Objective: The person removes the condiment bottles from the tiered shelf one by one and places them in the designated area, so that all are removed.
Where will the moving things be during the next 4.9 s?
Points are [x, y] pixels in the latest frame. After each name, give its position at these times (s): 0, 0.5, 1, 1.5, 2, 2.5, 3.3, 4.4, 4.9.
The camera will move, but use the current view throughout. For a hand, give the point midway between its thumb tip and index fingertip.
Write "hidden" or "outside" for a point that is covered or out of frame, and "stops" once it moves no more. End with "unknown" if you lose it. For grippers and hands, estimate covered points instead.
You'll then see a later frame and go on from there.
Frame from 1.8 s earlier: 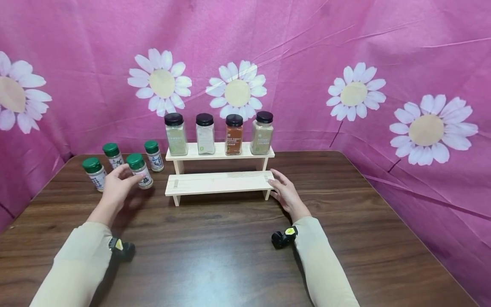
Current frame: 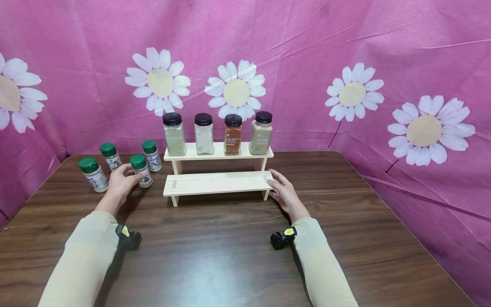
black-lidded jar of pale green spice: [174, 135] [174, 135] [174, 135] [174, 135] [174, 135] [174, 135] [174, 135] [172, 139] [162, 147]
left hand: [142, 169] [141, 169] [139, 164] [121, 160] [128, 154] [153, 143] [172, 132] [173, 136] [163, 144]

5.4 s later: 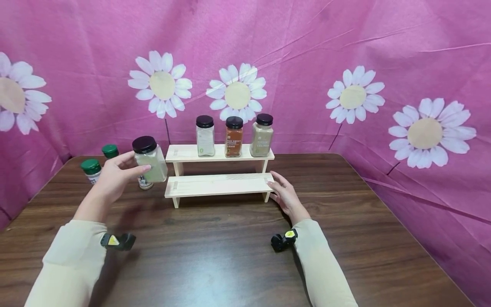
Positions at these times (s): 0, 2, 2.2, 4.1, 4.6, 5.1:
black-lidded jar of pale green spice: [150, 160] [89, 191] [85, 193] hidden hidden [77, 199]
left hand: [149, 160] [81, 191] [70, 196] unknown

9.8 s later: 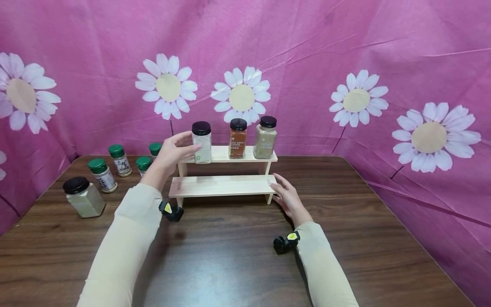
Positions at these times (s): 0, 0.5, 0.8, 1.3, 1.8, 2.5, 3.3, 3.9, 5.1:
black-lidded jar of white seasoning: [203, 142] [193, 149] [182, 157] [157, 167] [143, 177] [135, 189] stops
left hand: [199, 137] [190, 143] [180, 152] [152, 167] [135, 176] [128, 189] [126, 193] [127, 191] [123, 155]

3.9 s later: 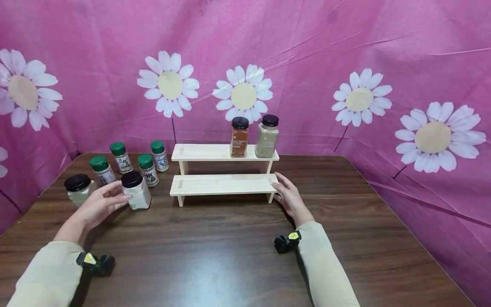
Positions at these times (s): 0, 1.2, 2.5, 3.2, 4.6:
black-lidded jar of red spice: [239, 136] [239, 136] [239, 136] [239, 138] [229, 142]
left hand: [128, 189] [125, 153] [206, 135] [235, 133] [230, 140]

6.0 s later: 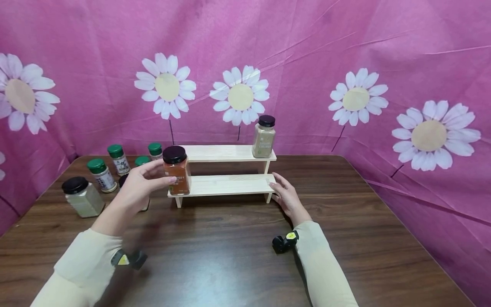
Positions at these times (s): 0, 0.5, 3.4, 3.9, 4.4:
black-lidded jar of red spice: [177, 171] [161, 186] hidden hidden [58, 232]
left hand: [176, 168] [156, 184] unknown

